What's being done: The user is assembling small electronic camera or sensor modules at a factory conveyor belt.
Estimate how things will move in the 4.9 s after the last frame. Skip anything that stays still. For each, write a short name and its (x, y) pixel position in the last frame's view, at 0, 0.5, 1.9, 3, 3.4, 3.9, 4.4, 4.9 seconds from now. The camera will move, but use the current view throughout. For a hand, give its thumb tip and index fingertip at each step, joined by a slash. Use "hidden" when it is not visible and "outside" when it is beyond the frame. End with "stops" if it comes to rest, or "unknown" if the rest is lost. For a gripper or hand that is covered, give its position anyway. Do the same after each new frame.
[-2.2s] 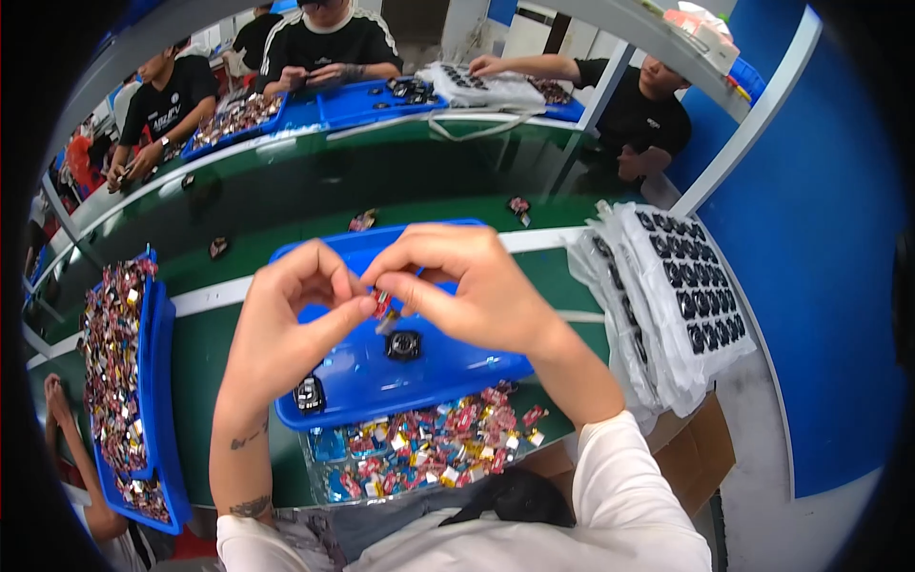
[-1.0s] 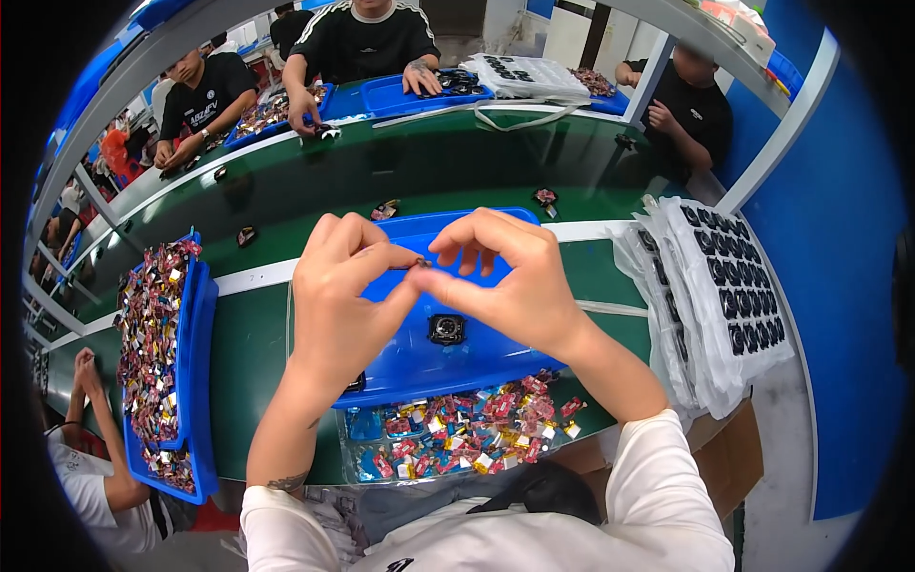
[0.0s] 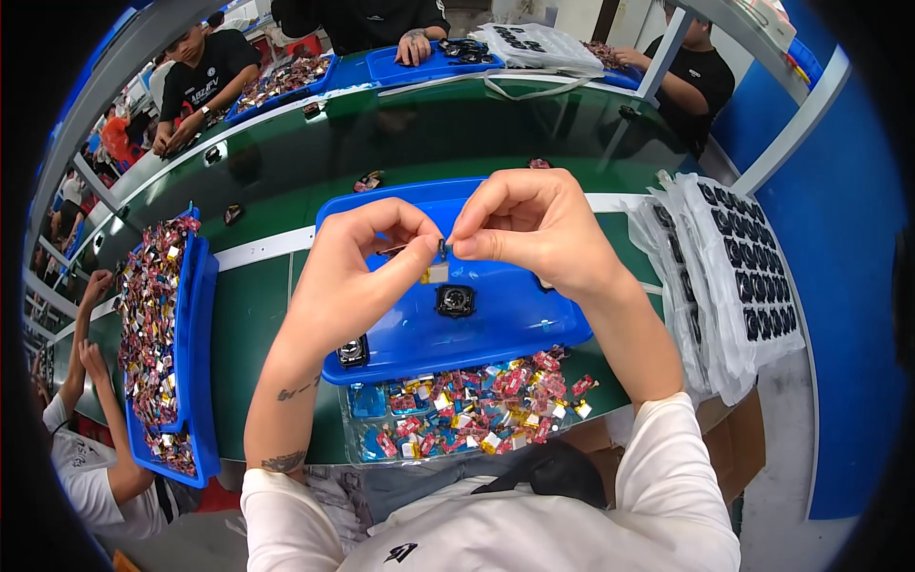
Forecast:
red circuit board with battery: (415, 250) (399, 241) (410, 244) (429, 216) (435, 215) (444, 209) (443, 241) (430, 278)
black watch case: (455, 300) (455, 300) (440, 227) (455, 212) (458, 211) (462, 207) (456, 223) (440, 269)
left hand: (433, 239)/(430, 244) (429, 235)/(423, 238) (415, 221)/(414, 225) (421, 225)/(415, 216) (426, 232)/(419, 224) (439, 217)/(417, 214) (437, 224)/(426, 198) (422, 218)/(426, 192)
right hand: (462, 244)/(463, 230) (476, 249)/(478, 226) (441, 227)/(430, 202) (461, 193)/(451, 174) (462, 198)/(457, 177) (459, 211)/(464, 190) (452, 220)/(452, 200) (441, 258)/(424, 238)

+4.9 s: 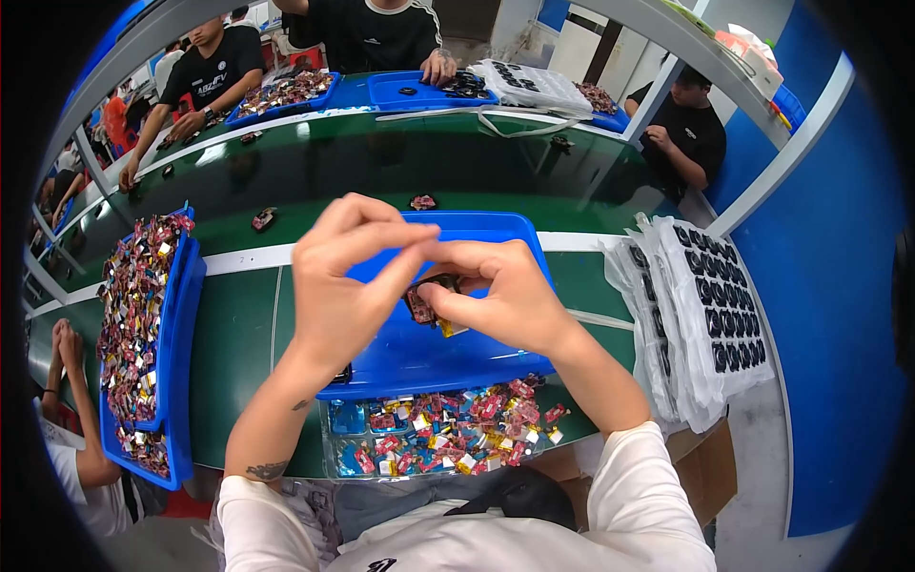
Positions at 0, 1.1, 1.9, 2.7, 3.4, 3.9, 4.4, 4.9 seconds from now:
red circuit board with battery: (423, 303) (470, 218) stops
black watch case: (433, 296) (470, 220) stops
red circuit board with battery: hidden hidden (415, 270) (685, 44) hidden hidden hidden hidden
red circuit board with battery: hidden hidden hidden hidden hidden (384, 419) (377, 416) (434, 280)
left hand: (420, 248)/(427, 224) (409, 296)/(406, 291) (405, 288)/(404, 243) (380, 262)/(382, 229) (394, 268)/(393, 247) (417, 245)/(412, 228) (418, 265)/(422, 249) (424, 277)/(415, 256)
right hand: (434, 286)/(419, 266) (487, 305)/(484, 301) (431, 273)/(424, 264) (676, 58)/(710, 64) outside (417, 432)/(411, 413) (404, 421)/(398, 414) (458, 271)/(438, 251)

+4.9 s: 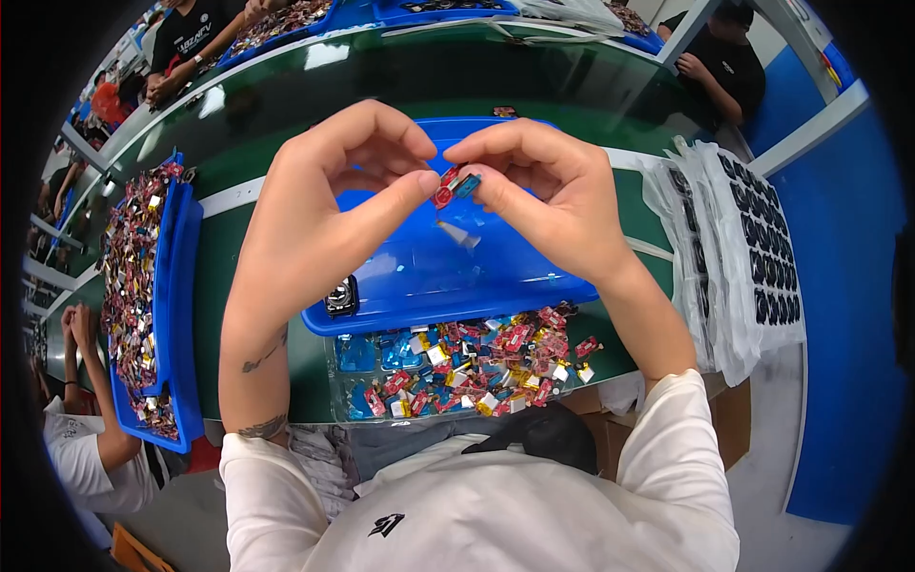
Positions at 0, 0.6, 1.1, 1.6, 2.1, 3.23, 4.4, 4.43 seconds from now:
red circuit board with battery: (448, 186) (480, 193) (464, 158) (447, 193) (408, 183) (300, 150) (375, 157) (377, 157)
black watch case: hidden hidden hidden hidden hidden (350, 238) (432, 164) (435, 163)
left hand: (434, 183)/(423, 157) (436, 227)/(472, 210) (447, 204)/(464, 175) (441, 202)/(443, 186) (452, 188)/(446, 188) (379, 139)/(377, 149) (409, 146)/(406, 148) (414, 148)/(410, 147)
right hand: (479, 175)/(452, 152) (493, 159)/(479, 155) (475, 154)/(487, 179) (485, 168)/(479, 172) (493, 199)/(486, 195) (361, 223)/(367, 206) (441, 156)/(432, 131) (445, 152)/(437, 128)

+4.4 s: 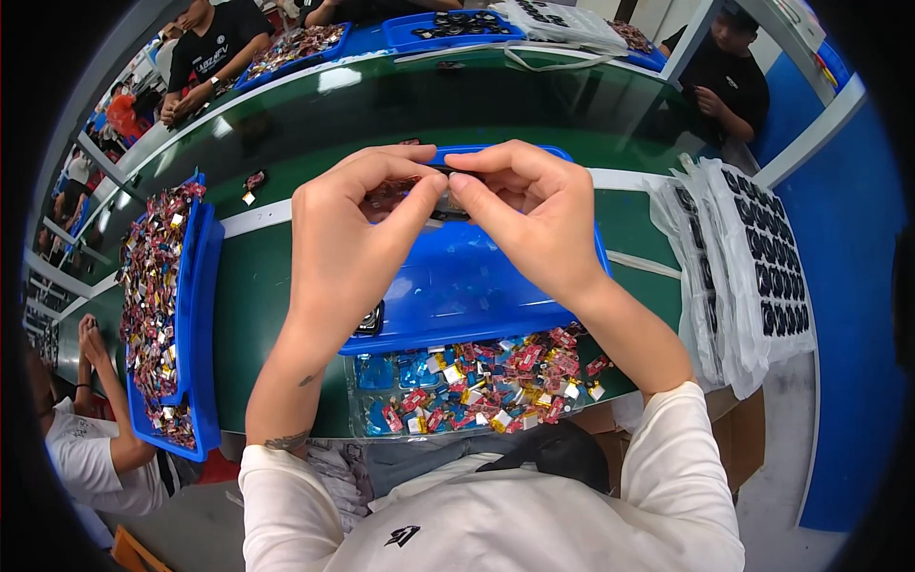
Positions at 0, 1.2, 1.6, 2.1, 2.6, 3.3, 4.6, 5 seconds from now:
red circuit board with battery: (396, 190) (466, 172) (541, 100) (526, 115) (499, 142) stops
black watch case: (449, 196) (471, 167) (543, 105) (527, 119) (499, 144) stops
red circuit board with battery: hidden hidden hidden hidden hidden (487, 197) (449, 211) (449, 221)
red circuit board with battery: hidden hidden hidden hidden hidden (462, 214) (456, 268) (456, 268)
left hand: (429, 180)/(426, 179) (443, 172)/(436, 166) (373, 129)/(379, 131) (376, 112)/(360, 179) (429, 176)/(400, 200) (440, 228)/(431, 206) (434, 201)/(441, 185) (465, 222)/(461, 224)
right hand: (457, 184)/(450, 161) (475, 166)/(470, 146) (549, 96)/(546, 97) (519, 148)/(518, 144) (434, 380)/(434, 370) (508, 181)/(511, 171) (490, 204)/(489, 194) (499, 202)/(492, 209)

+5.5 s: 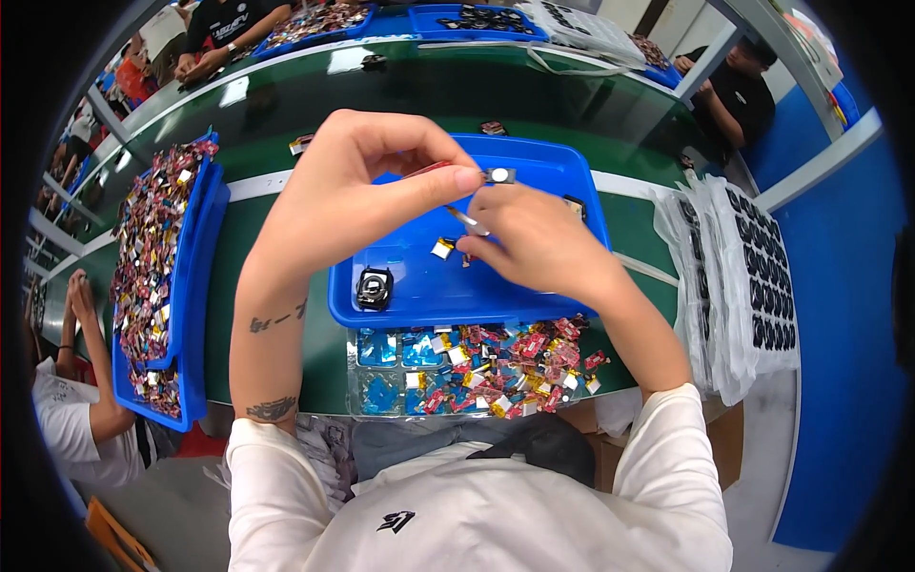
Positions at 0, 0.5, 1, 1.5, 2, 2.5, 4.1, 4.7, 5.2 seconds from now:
red circuit board with battery: (432, 170) (382, 146) (414, 146) (432, 157) (455, 170) (463, 171) (541, 130) (508, 121) (508, 121)
black watch case: (375, 289) (412, 287) (434, 284) (484, 165) (492, 183) (497, 182) (545, 131) (508, 123) (508, 123)
red circuit board with battery: (467, 255) (467, 255) (467, 255) (467, 255) (467, 255) (467, 255) (467, 255) (467, 255) (487, 188)
left hand: (470, 179)/(462, 183) (451, 146)/(444, 149) (461, 149)/(454, 149) (455, 160)/(447, 169) (467, 172)/(453, 181) (472, 172)/(463, 175) (453, 107)/(433, 147) (459, 128)/(463, 118) (460, 148)/(458, 151)
right hand: (482, 247)/(467, 227) (407, 276)/(394, 265) (452, 298)/(411, 266) (493, 169)/(468, 141) (489, 185)/(468, 159) (494, 171)/(479, 155) (532, 123)/(533, 122) (492, 237)/(462, 224) (497, 181)/(489, 175)

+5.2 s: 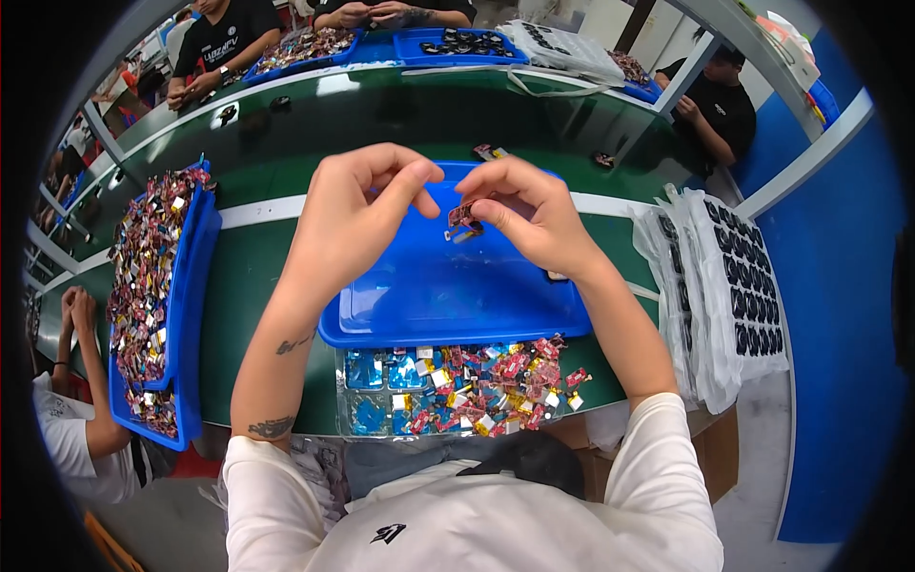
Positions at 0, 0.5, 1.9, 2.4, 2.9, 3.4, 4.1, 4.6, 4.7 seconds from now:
red circuit board with battery: (462, 216) (482, 194) (444, 214) (435, 215) (423, 217) (431, 213) (481, 205) (474, 190) (472, 188)
black watch case: hidden hidden hidden (535, 231) (477, 213) (481, 217) (502, 201) (484, 195) (483, 195)
left hand: (434, 179)/(434, 182) (456, 211)/(444, 210) (467, 220)/(462, 222) (471, 220)/(465, 225) (459, 212)/(453, 217) (456, 210)/(450, 214) (474, 218)/(462, 217) (465, 194)/(452, 189) (464, 199)/(454, 194)
right hand: (472, 209)/(465, 203) (498, 190)/(494, 173) (505, 195)/(496, 176) (541, 231)/(538, 214) (479, 216)/(466, 189) (479, 217)/(467, 195) (501, 190)/(499, 178) (501, 197)/(491, 174) (501, 192)/(489, 172)

